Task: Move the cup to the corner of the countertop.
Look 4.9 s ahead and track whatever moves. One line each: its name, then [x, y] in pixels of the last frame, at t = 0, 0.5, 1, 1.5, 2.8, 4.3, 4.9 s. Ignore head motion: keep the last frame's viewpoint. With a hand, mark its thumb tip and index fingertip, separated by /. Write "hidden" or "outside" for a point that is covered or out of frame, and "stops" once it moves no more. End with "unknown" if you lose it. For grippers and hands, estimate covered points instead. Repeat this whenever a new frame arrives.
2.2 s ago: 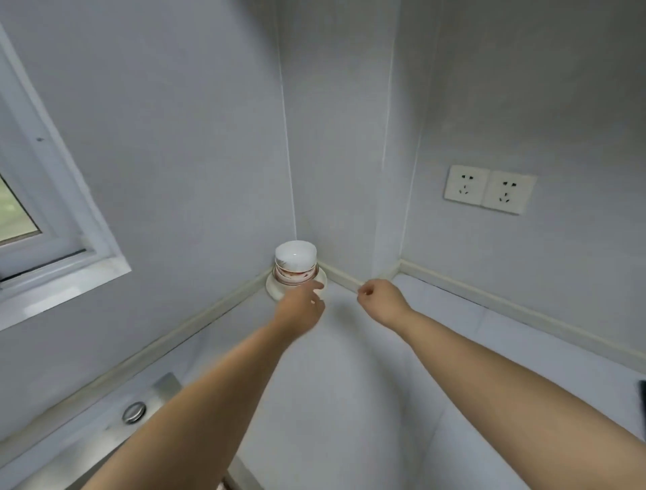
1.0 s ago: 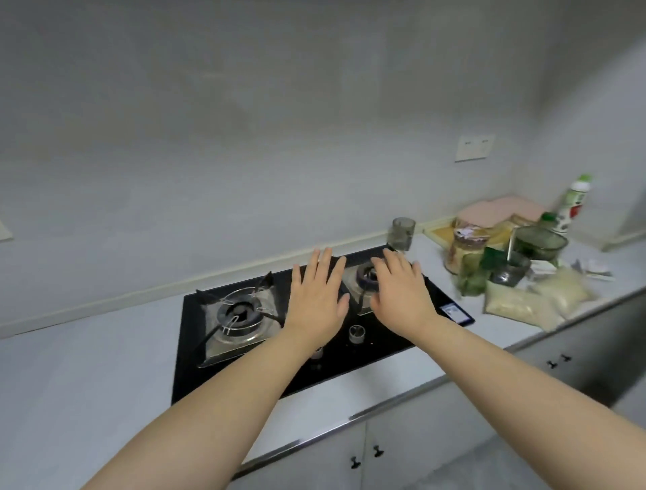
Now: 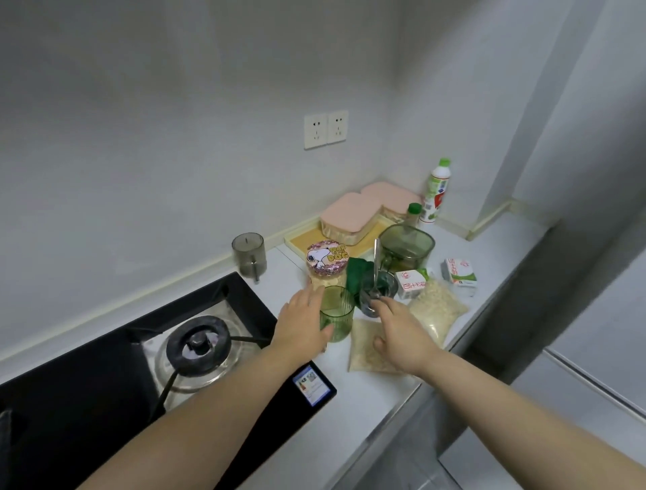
green glass mug: [336, 312] [338, 311] [337, 311] [336, 311] [190, 378] hidden hidden
gray glass cup with spoon: [378, 292] [377, 294] [372, 298] [370, 295] [234, 351] hidden hidden
left hand: [335, 321]/[321, 279] [363, 306]/[325, 281] [360, 303]/[332, 289] [360, 303]/[331, 287] [222, 382]/[161, 325] unknown
right hand: [376, 336]/[370, 296] [386, 299]/[389, 268] [367, 299]/[367, 259] [370, 299]/[373, 274] [241, 382]/[211, 318] unknown

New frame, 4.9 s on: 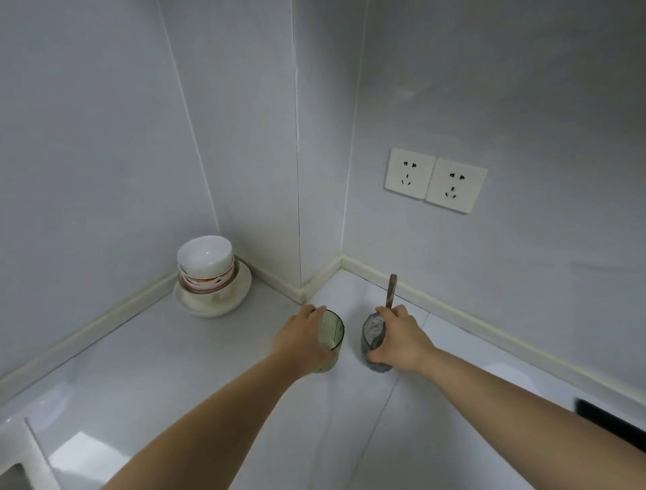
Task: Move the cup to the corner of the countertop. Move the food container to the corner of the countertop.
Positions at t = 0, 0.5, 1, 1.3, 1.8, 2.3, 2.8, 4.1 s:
green glass mug: [327, 338] [341, 286] [352, 271] [358, 266] [356, 264] [340, 262] [340, 262] hidden
gray glass cup with spoon: [376, 341] [369, 302] [367, 288] [369, 287] [374, 282] [379, 290] [379, 290] hidden
left hand: [340, 346]/[325, 302] [350, 294]/[334, 261] [346, 284]/[348, 245] [347, 278]/[354, 242] [342, 271]/[355, 238] [383, 273]/[394, 240] [538, 366]/[551, 312] unknown
right hand: [365, 354]/[376, 305] [357, 308]/[376, 279] [350, 293]/[384, 267] [356, 294]/[383, 265] [362, 293]/[390, 262] [402, 291]/[423, 254] [593, 391]/[615, 337] unknown

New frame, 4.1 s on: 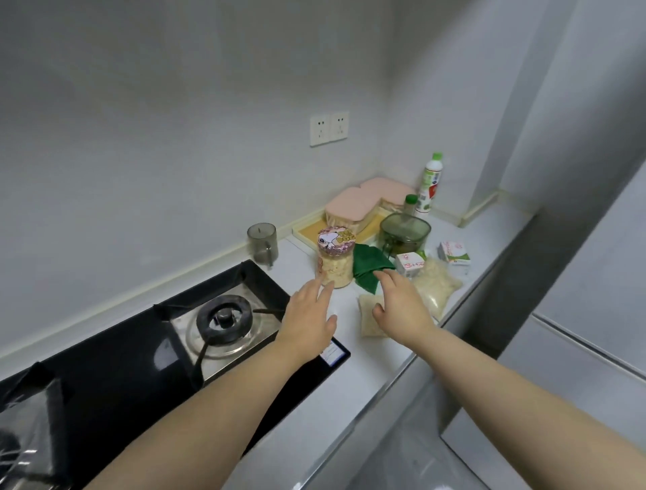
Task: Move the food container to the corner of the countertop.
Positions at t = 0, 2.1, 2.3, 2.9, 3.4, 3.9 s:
pink-lidded food container: [352, 207] hidden [363, 199] [361, 202] [361, 195] [365, 183]

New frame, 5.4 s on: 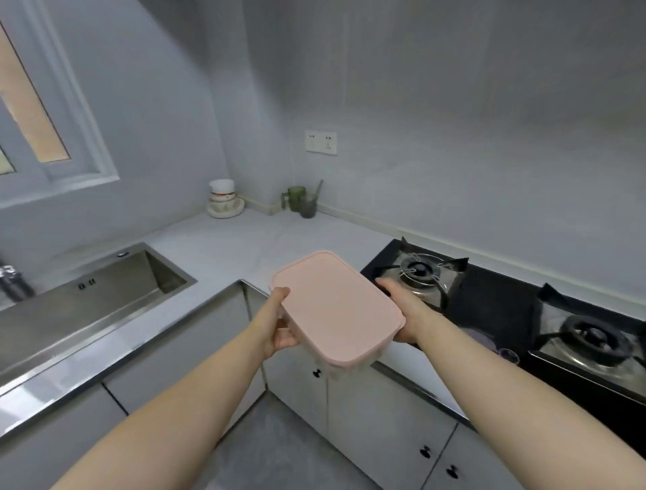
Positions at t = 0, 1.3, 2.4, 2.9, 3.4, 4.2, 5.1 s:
pink-lidded food container: [336, 311] [196, 206] [156, 200] [161, 202] [162, 203] [153, 199] hidden
left hand: [293, 294]/[299, 304] [169, 220]/[174, 228] [143, 222]/[144, 220] [149, 222]/[149, 225] [149, 219]/[148, 224] [191, 211]/[194, 206] [373, 246]/[385, 221]
right hand: [369, 284]/[364, 297] [226, 202]/[223, 210] [192, 210]/[190, 210] [191, 209]/[193, 209] [187, 211]/[191, 215] [213, 207]/[218, 208] [398, 244]/[408, 235]

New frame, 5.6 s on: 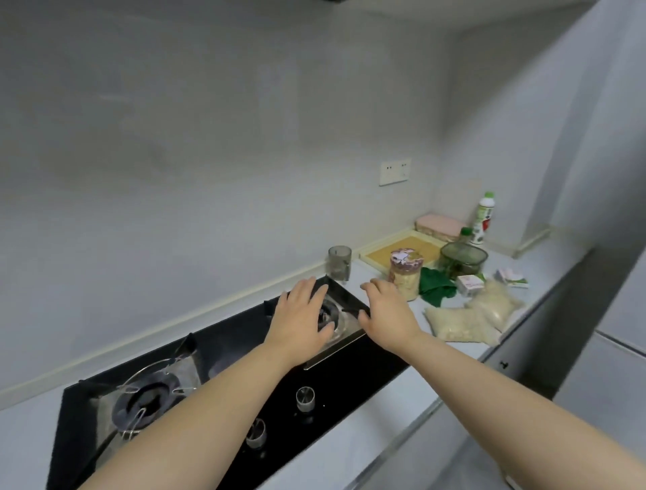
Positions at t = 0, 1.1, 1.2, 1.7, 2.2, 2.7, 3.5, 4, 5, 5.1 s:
pink-lidded food container: [440, 227] [440, 227] [440, 227] [440, 227] [440, 227] [446, 228] [446, 225] [427, 223] [355, 236] [348, 245]
small green-capped spice jar: [465, 235] [465, 235] [465, 235] [465, 239] [486, 244] [490, 238] [490, 238] [490, 238] [490, 238] hidden
left hand: [334, 318]/[325, 278] [438, 219]/[430, 203] [442, 217]/[433, 205] [453, 226]/[444, 219] [458, 228]/[449, 220] [443, 222]/[433, 214] [432, 226]/[421, 222] [421, 207]/[408, 211] [353, 221]/[356, 229] [346, 229]/[348, 237]
right hand: [358, 307]/[361, 284] [461, 223]/[465, 211] [469, 224]/[472, 214] [469, 227]/[468, 223] [488, 232]/[492, 225] [459, 224]/[460, 232] [452, 211]/[451, 220] [447, 203]/[448, 213] [398, 206]/[396, 214] [392, 211]/[390, 220]

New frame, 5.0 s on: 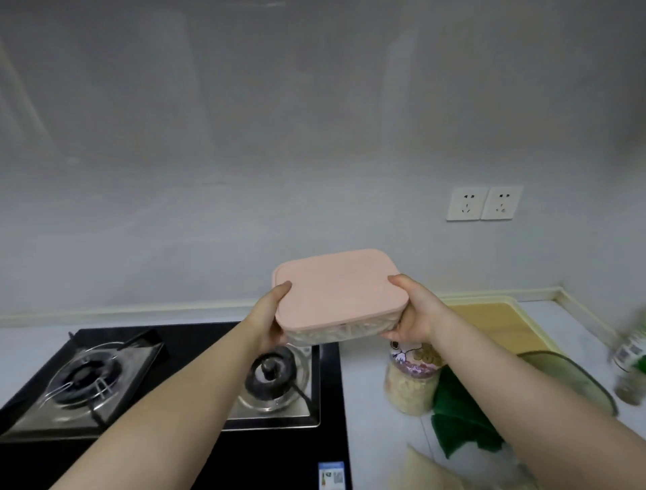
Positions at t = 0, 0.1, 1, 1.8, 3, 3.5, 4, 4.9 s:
pink-lidded food container: [339, 295] [311, 310] outside outside outside outside outside outside
left hand: [291, 287]/[304, 296] [257, 300]/[272, 309] outside outside outside outside outside outside
right hand: [384, 283]/[378, 293] [356, 291]/[348, 304] outside outside outside outside outside outside

